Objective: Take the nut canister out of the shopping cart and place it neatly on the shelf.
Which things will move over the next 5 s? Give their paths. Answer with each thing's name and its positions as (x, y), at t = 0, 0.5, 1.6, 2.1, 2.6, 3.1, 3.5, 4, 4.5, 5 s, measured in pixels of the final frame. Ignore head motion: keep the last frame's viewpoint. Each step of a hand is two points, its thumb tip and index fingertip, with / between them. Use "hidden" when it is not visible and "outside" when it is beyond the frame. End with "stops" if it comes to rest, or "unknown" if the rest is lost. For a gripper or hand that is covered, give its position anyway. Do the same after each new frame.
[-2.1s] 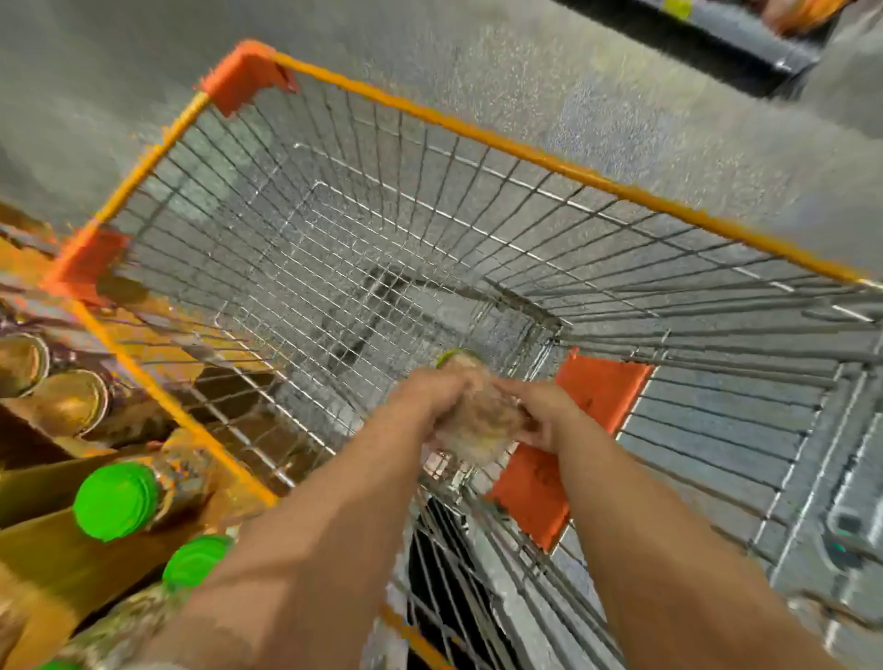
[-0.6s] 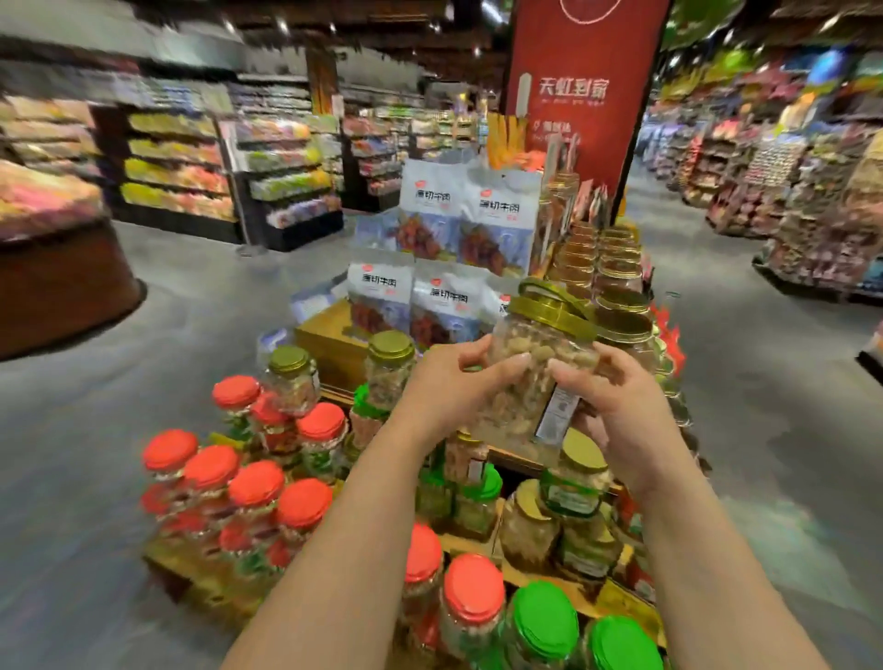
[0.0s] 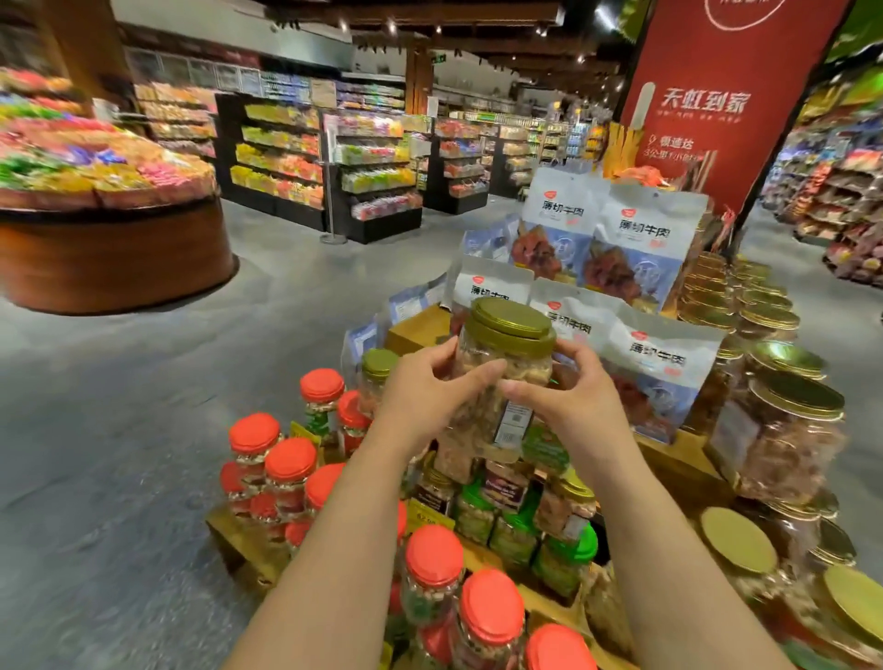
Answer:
gold-lidded nut canister with white barcode sticker: (499, 380) (312, 311) (335, 362) stops
green-lidded pistachio canister with green label: (546, 445) (546, 445) (546, 445) (546, 445) (546, 445) (562, 427) stops
gold-lidded nut canister with dark label: (567, 503) (567, 503) (567, 503) (567, 503) (567, 503) (567, 503) (569, 499) (558, 495) (557, 494) (557, 475)
left hand: (507, 365)/(494, 346) (297, 275)/(299, 315) (333, 343)/(334, 352) (387, 319)/(388, 302) (478, 362)/(479, 335) (566, 411)/(570, 359) (566, 435)/(580, 389) (567, 428)/(578, 387) stops
right hand: (497, 388)/(535, 340) (293, 312)/(336, 294) (332, 367)/(365, 343) (377, 339)/(401, 329) (529, 369)/(553, 365) (609, 436)/(621, 415) (578, 503)/(592, 454) (560, 489)/(588, 475) (555, 490)/(584, 464) (549, 453)/(615, 429)

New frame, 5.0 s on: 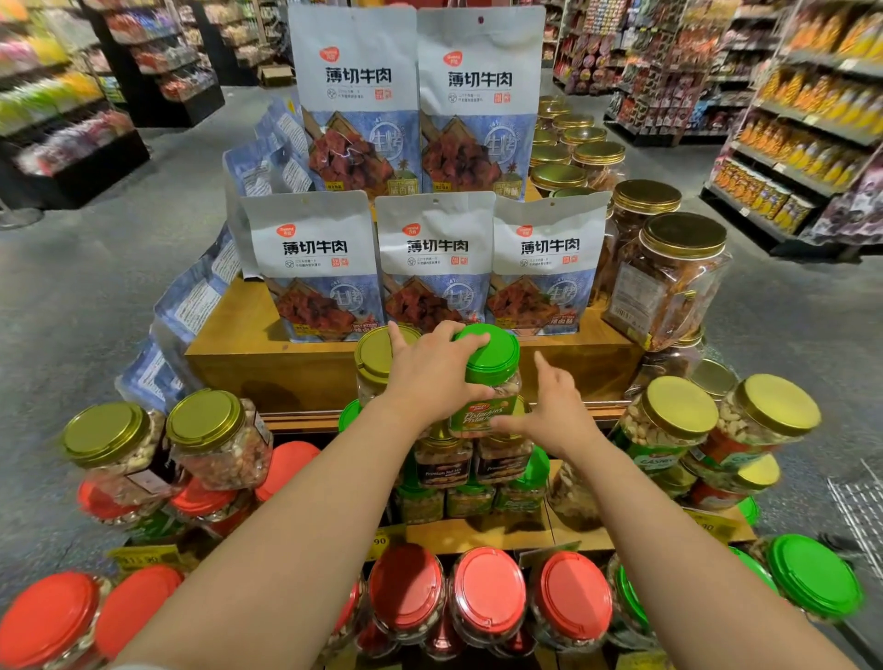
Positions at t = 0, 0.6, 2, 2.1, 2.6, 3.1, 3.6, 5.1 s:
gold-lidded nut canister with purple label: (382, 363) (402, 384) (65, 388) (70, 388) (82, 374) (105, 429) (92, 438) (84, 457)
green-lidded pistachio canister with green label: (484, 380) (476, 381) (157, 378) (158, 378) (157, 380) (159, 380) (153, 380) (106, 557)
left hand: (498, 387)/(486, 328) (441, 366)/(389, 321) (87, 361)/(32, 322) (91, 365)/(34, 325) (88, 361)/(39, 331) (113, 411)/(68, 392) (82, 426)/(48, 408) (70, 462)/(48, 427)
right hand: (487, 422)/(536, 352) (446, 384)/(474, 329) (71, 374)/(130, 312) (68, 380)/(130, 311) (83, 379)/(137, 315) (94, 389)/(141, 316) (95, 386)/(138, 312) (58, 594)/(110, 503)

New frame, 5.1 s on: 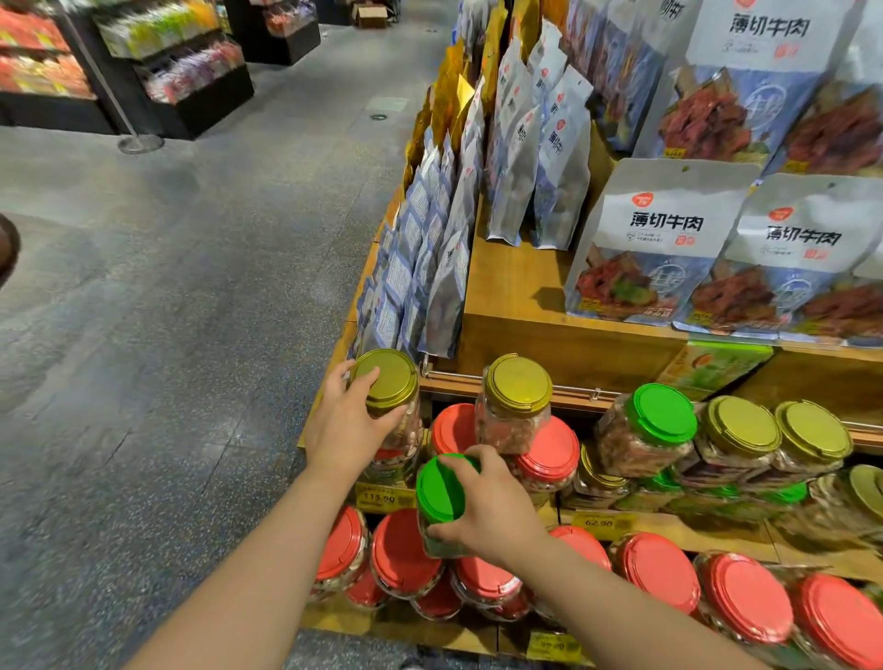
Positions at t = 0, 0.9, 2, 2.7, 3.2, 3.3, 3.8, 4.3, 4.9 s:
green-lidded nut canister: (644, 431) (659, 435) (640, 433) (639, 439) (650, 407) (650, 411) (642, 419) (661, 411) (646, 434)
gold-lidded nut canister with dark label: (727, 442) (727, 442) (727, 442) (727, 442) (754, 441) (751, 437) (749, 437) (759, 435) (759, 439)
left hand: (405, 407)/(373, 368) (539, 401)/(508, 355) (569, 408)/(549, 368) (611, 401)/(586, 363) (681, 447)/(660, 372) (676, 434)/(654, 367) (669, 431)/(646, 374) (688, 433)/(663, 360) (671, 460)/(657, 384)
right hand: (427, 534)/(442, 452) (644, 387)/(673, 372) (628, 428)/(637, 387) (668, 443)/(629, 384) (726, 446)/(696, 389) (731, 454)/(701, 393) (735, 461)/(705, 390) (737, 461)/(715, 388) (724, 463)/(704, 392)

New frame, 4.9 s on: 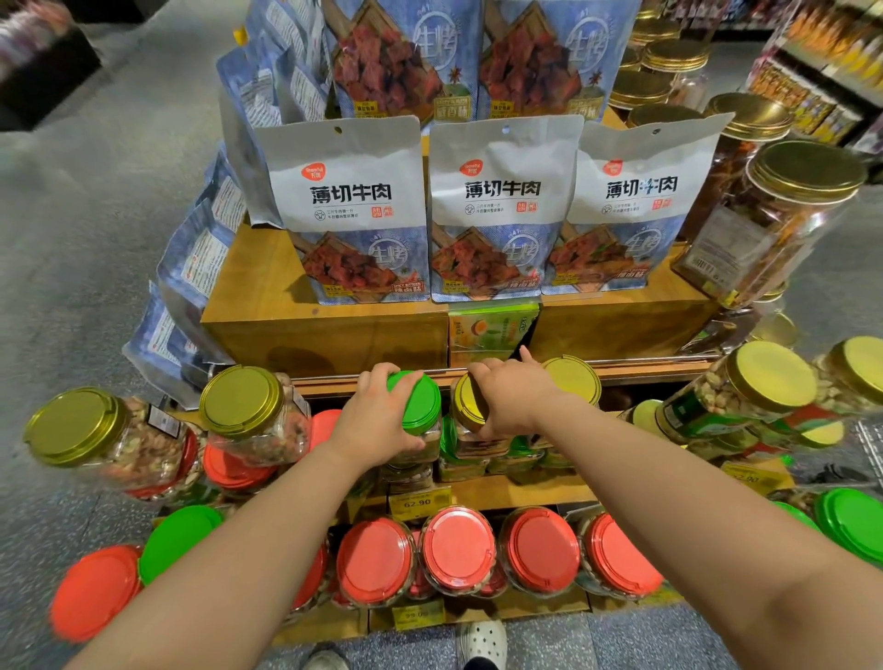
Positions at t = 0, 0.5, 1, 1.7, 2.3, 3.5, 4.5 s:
gold-lidded nut canister with dark label: (479, 416) (463, 416) (475, 395) (475, 395) (458, 395) (458, 419) (475, 433)
gold-lidded nut canister with dark label: (568, 388) (568, 388) (553, 406) (535, 405) (544, 393) (544, 393) (527, 420)
left hand: (427, 444)/(416, 365) (422, 449)/(415, 368) (444, 441)/(424, 377) (442, 437)/(426, 369) (427, 444)/(419, 374) (426, 450)/(420, 378) (413, 464)/(400, 377)
right hand: (476, 438)/(469, 364) (458, 439)/(451, 356) (522, 400)/(532, 335) (509, 409)/(534, 349) (435, 362)/(477, 331) (430, 421)/(471, 375) (532, 437)/(510, 360)

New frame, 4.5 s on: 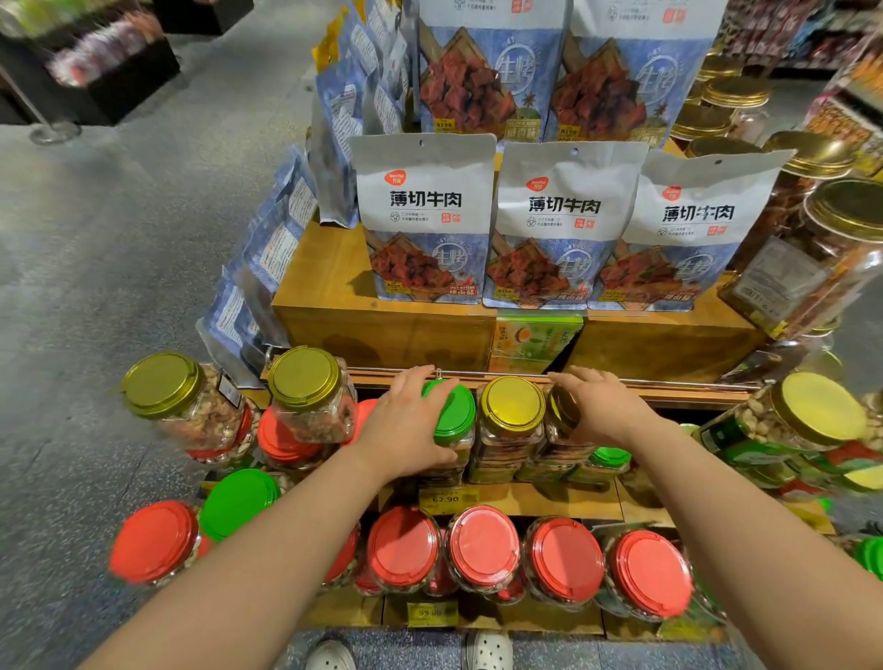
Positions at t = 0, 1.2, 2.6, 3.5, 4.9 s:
gold-lidded nut canister with purple label: (312, 394) (314, 403) (739, 381) (634, 427) (639, 416)
gold-lidded nut canister with dark label: (567, 426) (526, 438) (590, 436) (577, 424) (577, 424)
left hand: (457, 452)/(451, 371) (231, 399)/(221, 335) (646, 419)/(632, 346) (584, 434)/(589, 396) (545, 431)/(550, 378)
right hand: (571, 443)/(554, 368) (265, 410)/(300, 347) (751, 398)/(730, 312) (651, 438)/(626, 371) (635, 428)/(621, 351)

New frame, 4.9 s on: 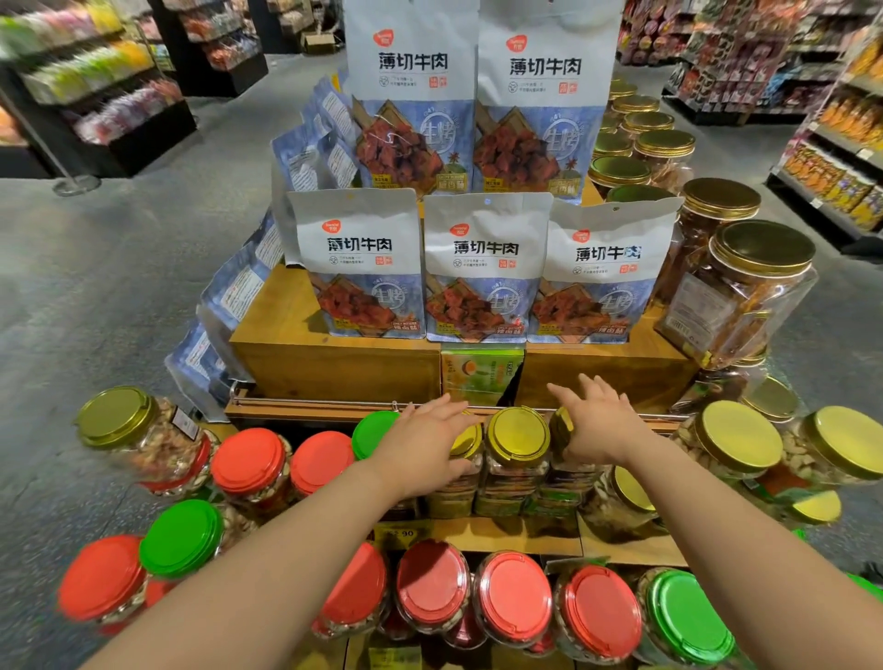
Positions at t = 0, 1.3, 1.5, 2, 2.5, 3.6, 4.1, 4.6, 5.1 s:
gold-lidded nut canister with purple label: (138, 434) (168, 433) (169, 431) (263, 362) (443, 382) (454, 391) (435, 368) (436, 383) (436, 402)
green-lidded pistachio canister with green label: (193, 539) (175, 547) (185, 522) (341, 400) (572, 402) (560, 406) stops
gold-lidded nut canister with purple label: (574, 445) (569, 462) (569, 462) (569, 462) (569, 462) (569, 462) (569, 462) (569, 462) hidden
left hand: (470, 459)/(479, 408) (139, 450)/(133, 382) (146, 444)/(141, 380) (238, 367)/(231, 282) (467, 382)/(441, 293) (436, 379)/(451, 256) (421, 364)/(415, 292) (429, 417)/(432, 308) (421, 430)/(411, 335)
right hand: (563, 456)/(553, 381) (147, 580)/(185, 495) (160, 542)/(203, 457) (331, 407)/(366, 312) (567, 409)/(568, 327) (461, 406)/(421, 289) (401, 370)/(442, 279) (403, 351)/(430, 289) (385, 367)/(442, 336)

